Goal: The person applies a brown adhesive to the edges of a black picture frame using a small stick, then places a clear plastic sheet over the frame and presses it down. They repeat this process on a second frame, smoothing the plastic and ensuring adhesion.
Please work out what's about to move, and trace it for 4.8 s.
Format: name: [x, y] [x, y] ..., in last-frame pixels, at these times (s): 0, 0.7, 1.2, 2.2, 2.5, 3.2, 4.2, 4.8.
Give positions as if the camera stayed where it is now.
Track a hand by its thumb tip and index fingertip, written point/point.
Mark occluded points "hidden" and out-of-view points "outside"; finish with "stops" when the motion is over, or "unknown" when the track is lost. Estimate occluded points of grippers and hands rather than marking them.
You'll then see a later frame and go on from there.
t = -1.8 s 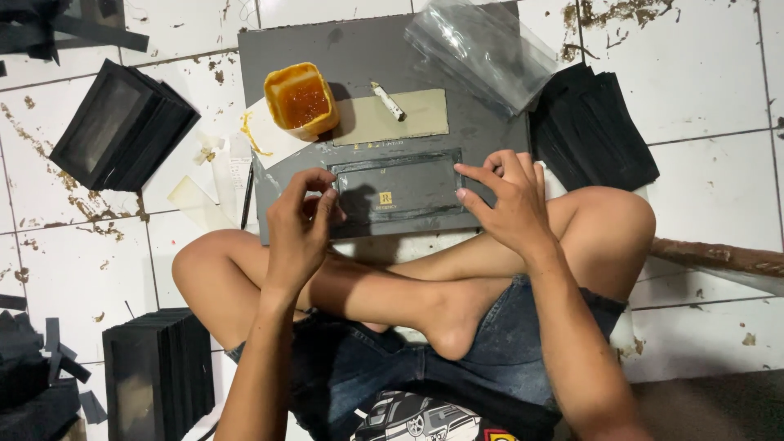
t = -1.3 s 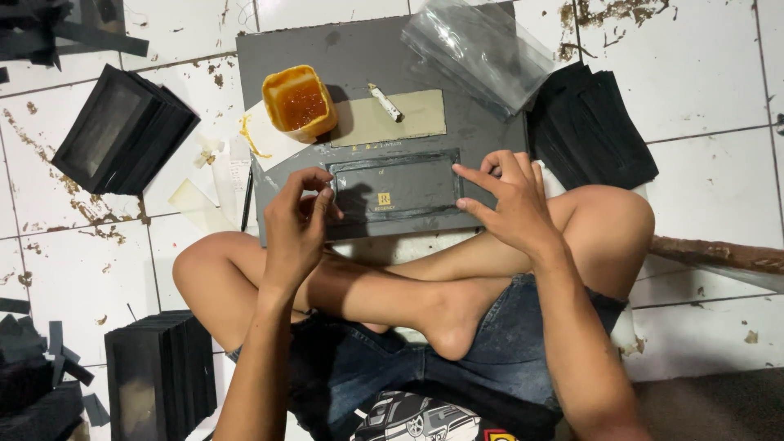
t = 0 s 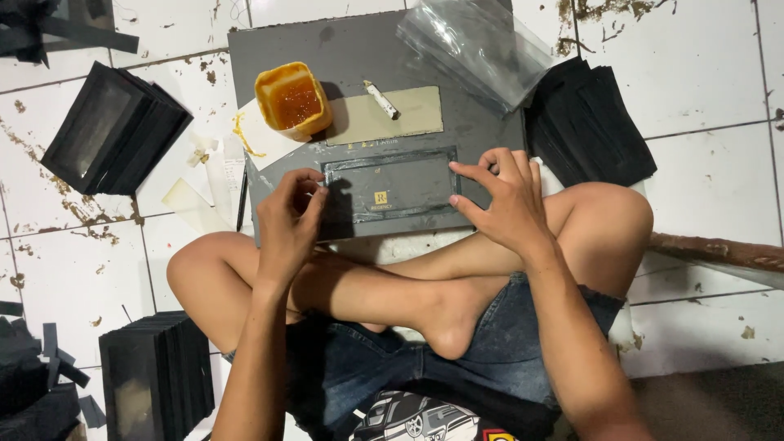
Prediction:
left hand: [324, 190]/[321, 179] [331, 202]/[326, 187] [315, 199]/[325, 183] [335, 165]/[327, 163] [326, 166]/[331, 162] [349, 200]/[349, 172] stops
right hand: [455, 201]/[454, 170] [455, 201]/[454, 172] [458, 198]/[454, 164] [358, 226]/[341, 211] [361, 246]/[344, 216] [423, 238]/[407, 197] [361, 206]/[359, 164] [475, 168]/[502, 132]

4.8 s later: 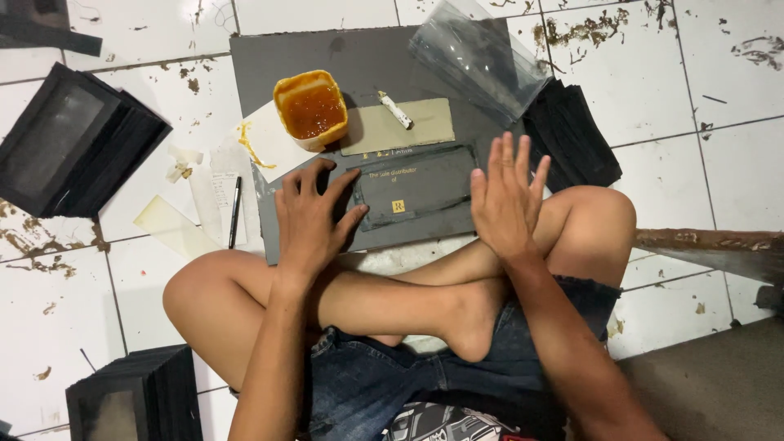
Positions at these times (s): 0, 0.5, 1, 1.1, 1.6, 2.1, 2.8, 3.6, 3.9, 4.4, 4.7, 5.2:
left hand: [365, 208]/[358, 173] [366, 194]/[372, 183] [340, 269]/[348, 259] [322, 242]/[335, 232] [336, 182]/[328, 178] [334, 176]/[328, 175] [346, 193]/[351, 181] [368, 223]/[349, 169] stops
right hand: [477, 173]/[497, 141] [479, 172]/[485, 125] [501, 229]/[482, 213] [485, 228]/[469, 210] [359, 207]/[343, 197] [365, 253]/[347, 233] [401, 200]/[401, 163] [361, 245]/[361, 193] [421, 218]/[436, 170] [438, 188]/[449, 139] [375, 215]/[377, 167] [406, 190]/[403, 166]

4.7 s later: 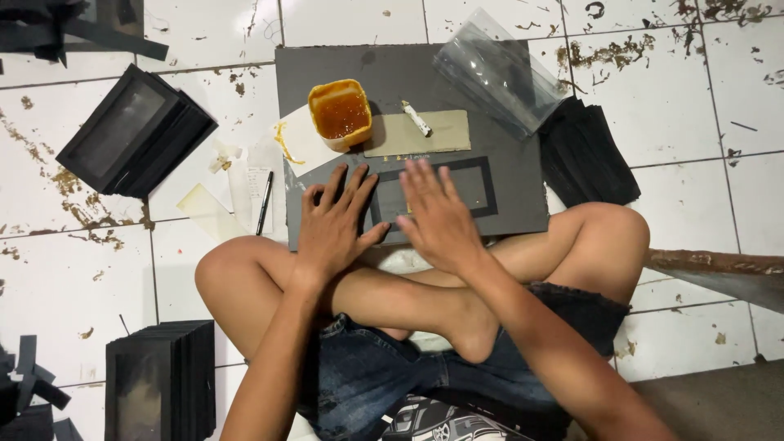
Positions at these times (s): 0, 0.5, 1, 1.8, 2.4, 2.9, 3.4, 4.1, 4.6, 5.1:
black rectangular frame: [431, 192] [434, 192] [433, 192] [429, 187] [428, 187] [474, 192] [377, 243] [173, 366] [172, 365] [164, 351]
clear plastic sheet: [447, 190] [424, 192] [433, 192] [429, 187] [428, 187] [474, 192] [377, 243] [173, 366] [172, 365] [164, 351]
left hand: [388, 223]/[375, 174] [389, 220]/[375, 174] [381, 204]/[369, 173] [376, 185]/[365, 169] [384, 179]/[371, 165] [464, 195]/[471, 184] [285, 268]/[278, 241] outside outside [158, 415]/[78, 416]
right hand: [396, 217]/[401, 173] [427, 194]/[426, 173] [512, 185]/[514, 168] [513, 203]/[513, 189] [512, 204]/[513, 191] [526, 196]/[525, 176] [460, 209]/[451, 199] [134, 333]/[121, 326] [129, 327]/[112, 321] [129, 324]/[108, 309]

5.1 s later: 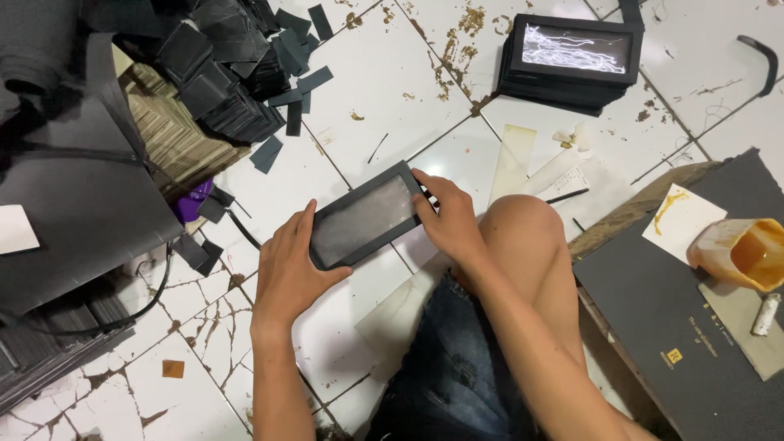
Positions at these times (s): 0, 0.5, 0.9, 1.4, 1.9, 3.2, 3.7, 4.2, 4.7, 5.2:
black rectangular frame: [364, 216] [371, 250] stops
clear plastic sheet: [364, 216] [372, 250] stops
black rectangular frame: hidden hidden hidden hidden outside outside [710, 437] [706, 421] [732, 433] [736, 423]
small white glue stick: [767, 311] [767, 311] [767, 311] [767, 311] [767, 311] [767, 311] [767, 311] [767, 311] [767, 311] outside
left hand: [351, 271]/[312, 203] [343, 264]/[289, 201] [467, 283]/[463, 283] outside outside outside [657, 397]/[688, 373] [659, 380]/[687, 356] [700, 366]/[709, 357] [699, 362]/[703, 354]
right hand: [417, 199]/[415, 171] [452, 200]/[453, 176] [525, 358]/[525, 335] outside outside outside outside outside [762, 376]/outside outside

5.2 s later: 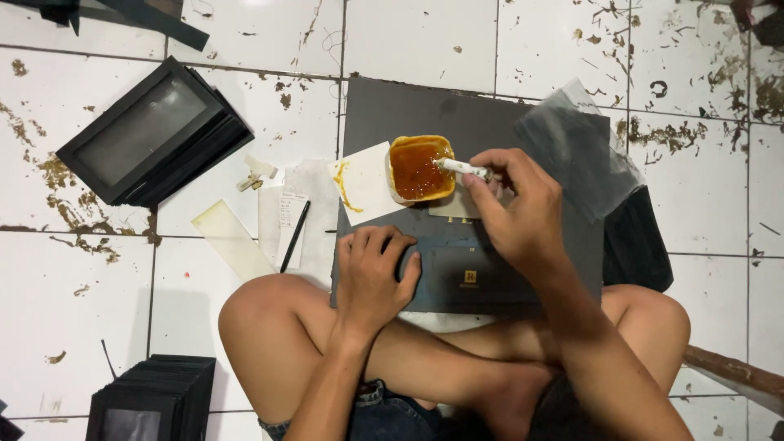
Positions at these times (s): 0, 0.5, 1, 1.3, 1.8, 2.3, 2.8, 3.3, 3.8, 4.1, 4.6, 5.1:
black rectangular frame: [472, 276] [468, 273] [474, 276] [485, 277] [487, 274] [479, 268] [473, 269] [471, 268] [470, 273] [476, 297] [463, 281] [451, 271]
small white glue stick: [463, 168] [440, 168] [467, 207] [572, 251] [560, 243] [528, 238] [515, 238] [501, 238] [498, 243] [516, 278] [505, 252] [486, 253]
left hand: [418, 252]/[415, 242] [418, 249]/[413, 239] [419, 251]/[417, 242] [419, 258]/[422, 241] [418, 276]/[422, 245] [416, 276]/[419, 241] [410, 276]/[417, 241] [410, 275]/[415, 243] [421, 259]/[429, 245] [542, 242]/[542, 245] [520, 235]/[517, 216] [522, 233]/[518, 221]
right hand: [463, 182]/[472, 163] [441, 167]/[446, 161] [489, 193]/[480, 192] [593, 246]/[582, 234] [571, 243]/[568, 239] [538, 237]/[533, 234] [523, 235]/[520, 232] [507, 237]/[505, 233] [504, 242]/[502, 237] [504, 261]/[506, 272] [497, 252]/[497, 247] [472, 248]/[474, 251]

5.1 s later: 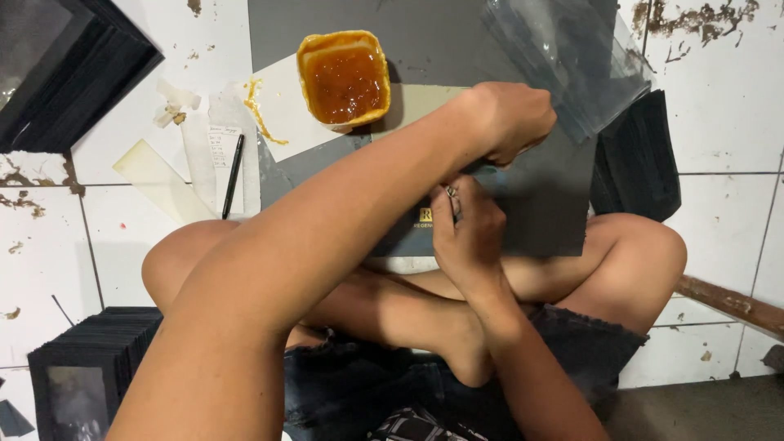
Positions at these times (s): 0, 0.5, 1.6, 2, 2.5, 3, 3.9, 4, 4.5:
black rectangular frame: [423, 211] [463, 198] [414, 236] [415, 234] [422, 232] [421, 223] [419, 217] [417, 219] [426, 218]
small white glue stick: [451, 194] hidden [386, 141] [347, 98] [467, 126] [466, 182] [369, 193] [367, 193] [365, 234]
left hand: [506, 164]/[502, 148] [497, 143]/[508, 149] [343, 218]/[340, 198] [351, 208]/[347, 196] [352, 209]/[355, 196] [356, 225]/[347, 193] [351, 216]/[341, 180] [338, 189]/[334, 164] [351, 175]/[338, 155]
right hand: [435, 188]/[438, 191] [381, 221]/[385, 208] [391, 140]/[399, 128] [342, 92]/[358, 84] [488, 97]/[476, 95] [488, 174]/[489, 175] [367, 187]/[374, 195] [365, 188]/[372, 194] [356, 227]/[369, 232]

